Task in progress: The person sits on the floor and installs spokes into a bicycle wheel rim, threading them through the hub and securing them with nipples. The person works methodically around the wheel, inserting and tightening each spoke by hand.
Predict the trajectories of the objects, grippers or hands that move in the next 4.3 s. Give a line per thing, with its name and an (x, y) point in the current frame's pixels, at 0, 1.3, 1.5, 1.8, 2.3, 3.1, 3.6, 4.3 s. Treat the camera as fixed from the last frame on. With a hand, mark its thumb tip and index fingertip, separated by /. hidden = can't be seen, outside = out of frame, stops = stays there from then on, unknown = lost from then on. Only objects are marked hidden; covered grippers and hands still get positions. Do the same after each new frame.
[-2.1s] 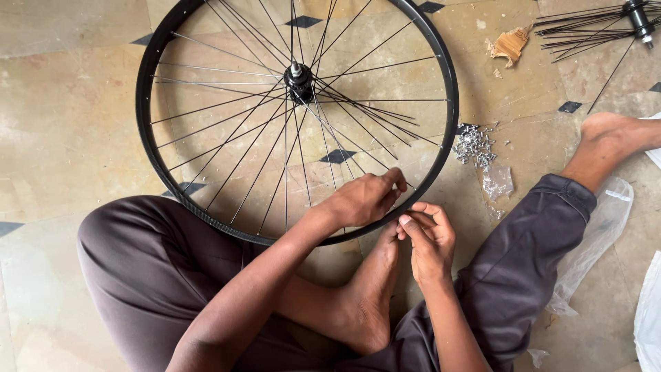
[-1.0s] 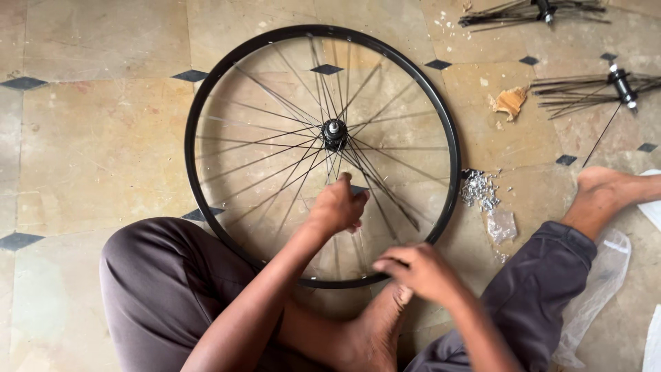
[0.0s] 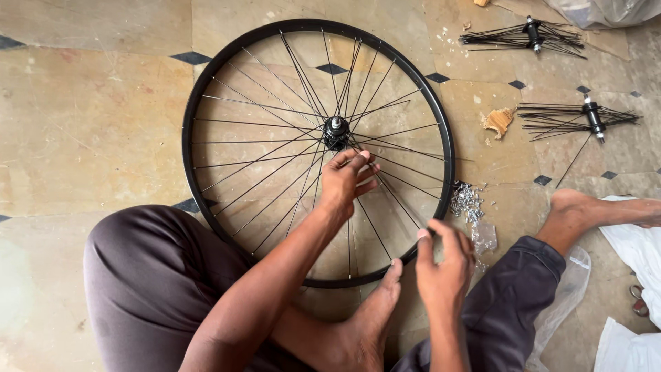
small silver spoke nipple: hidden hidden hidden hidden hidden (431, 269) (411, 282) hidden
left hand: (365, 153)/(363, 152) (357, 158)/(359, 165) (355, 154)/(360, 160) (360, 168)/(360, 174) (361, 237)/(336, 235) (395, 239)/(384, 239) (402, 267)/(395, 240) (397, 265)/(399, 271)
right hand: (422, 235)/(430, 224) (363, 260)/(365, 250) (384, 250)/(385, 240) (439, 238)/(444, 232) (462, 224)/(471, 218) (432, 276)/(435, 266) (403, 296)/(426, 283) (395, 295)/(420, 275)

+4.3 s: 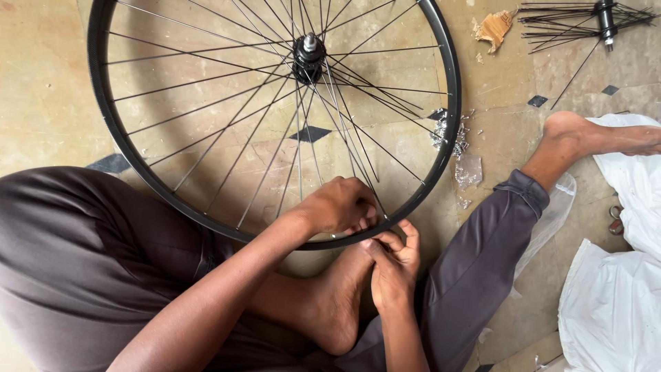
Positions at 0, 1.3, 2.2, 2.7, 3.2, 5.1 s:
black spoked bicycle wheel: (283, 83) (283, 80) (284, 77) (285, 77) (284, 77) (319, 87)
left hand: (370, 210)/(373, 217) (365, 206)/(368, 212) (367, 209)/(367, 219) (367, 208)/(367, 217) (364, 210)/(366, 216) (345, 227)/(360, 220)

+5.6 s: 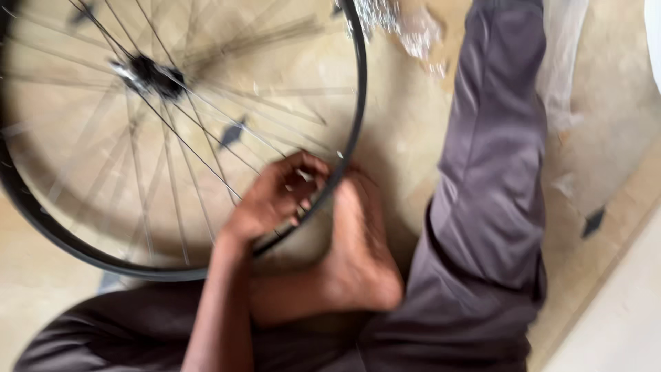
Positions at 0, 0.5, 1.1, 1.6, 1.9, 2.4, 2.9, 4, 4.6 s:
black spoked bicycle wheel: (174, 89) (184, 91) (183, 95) (178, 94) (177, 95) (174, 98) (167, 113) (175, 111) (177, 110)
small silver spoke nipple: hidden hidden hidden hidden hidden (383, 74) (358, 161) hidden hidden
left hand: (308, 199)/(327, 174) (325, 178)/(330, 167) (326, 176)/(328, 165) (327, 167)/(325, 160) (328, 170)/(327, 158) (324, 170)/(327, 161) (294, 208)/(289, 198) (310, 149)/(316, 151) (328, 164)/(336, 164)

